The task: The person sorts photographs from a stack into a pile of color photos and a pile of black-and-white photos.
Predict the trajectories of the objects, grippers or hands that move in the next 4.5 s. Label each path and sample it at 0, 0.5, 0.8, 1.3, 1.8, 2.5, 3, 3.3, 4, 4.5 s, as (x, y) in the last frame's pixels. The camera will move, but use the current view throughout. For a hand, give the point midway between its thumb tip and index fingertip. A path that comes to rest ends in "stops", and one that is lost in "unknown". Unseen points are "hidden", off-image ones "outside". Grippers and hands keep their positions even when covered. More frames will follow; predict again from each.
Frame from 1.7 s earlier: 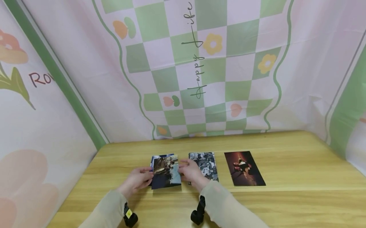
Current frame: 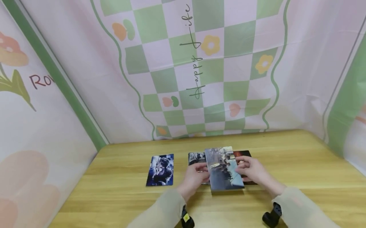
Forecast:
color photo of buildings and blue sky: (224, 168) (240, 166) (243, 166) stops
left hand: (217, 169) (233, 170) (235, 170) (237, 169) (237, 168) (235, 168) (230, 170) (221, 171) (203, 173) (185, 171)
right hand: (243, 164) (258, 162) (262, 163) (263, 163) (264, 163) (259, 158) (249, 162) (238, 163) (215, 165) (201, 164)

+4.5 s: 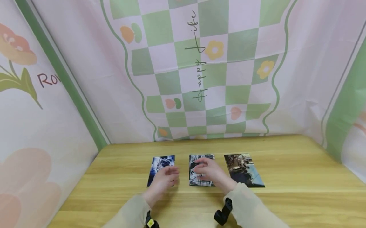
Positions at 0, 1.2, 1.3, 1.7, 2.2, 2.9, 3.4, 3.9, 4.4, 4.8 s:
blue and purple color photo: (162, 170) (162, 170) (162, 170) (162, 170) (162, 170) (162, 170) (162, 170) (163, 171) (171, 170) (180, 171)
left hand: (186, 172) (156, 168) (155, 169) (155, 169) (156, 169) (156, 168) (156, 170) (158, 171) (166, 172) (175, 171)
right hand: (202, 166) (187, 167) (185, 167) (182, 168) (181, 168) (181, 167) (181, 167) (183, 167) (190, 166) (200, 166)

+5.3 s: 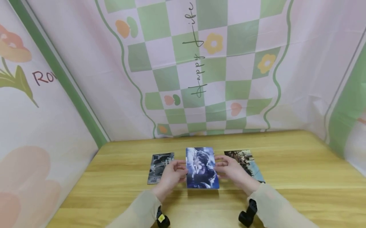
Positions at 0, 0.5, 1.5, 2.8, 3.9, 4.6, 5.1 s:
blue and purple color photo: (202, 168) (226, 166) (245, 164) stops
left hand: (195, 166) (218, 165) (234, 163) (235, 164) (212, 160) (178, 159) (157, 163)
right hand: (221, 163) (245, 162) (264, 160) (265, 160) (238, 154) (208, 158) (193, 162)

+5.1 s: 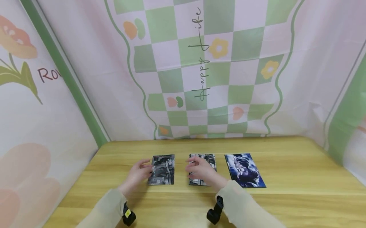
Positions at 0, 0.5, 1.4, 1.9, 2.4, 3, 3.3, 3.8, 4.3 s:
black-and-white photo: (162, 170) (162, 170) (162, 170) (161, 171) (164, 172) (182, 170) (192, 169) (202, 167) (204, 168)
left hand: (158, 164) (153, 166) (155, 167) (155, 171) (158, 171) (175, 169) (187, 166) (196, 164) (199, 166)
right hand: (194, 164) (186, 169) (181, 166) (182, 168) (184, 168) (200, 166) (212, 164) (223, 163) (224, 165)

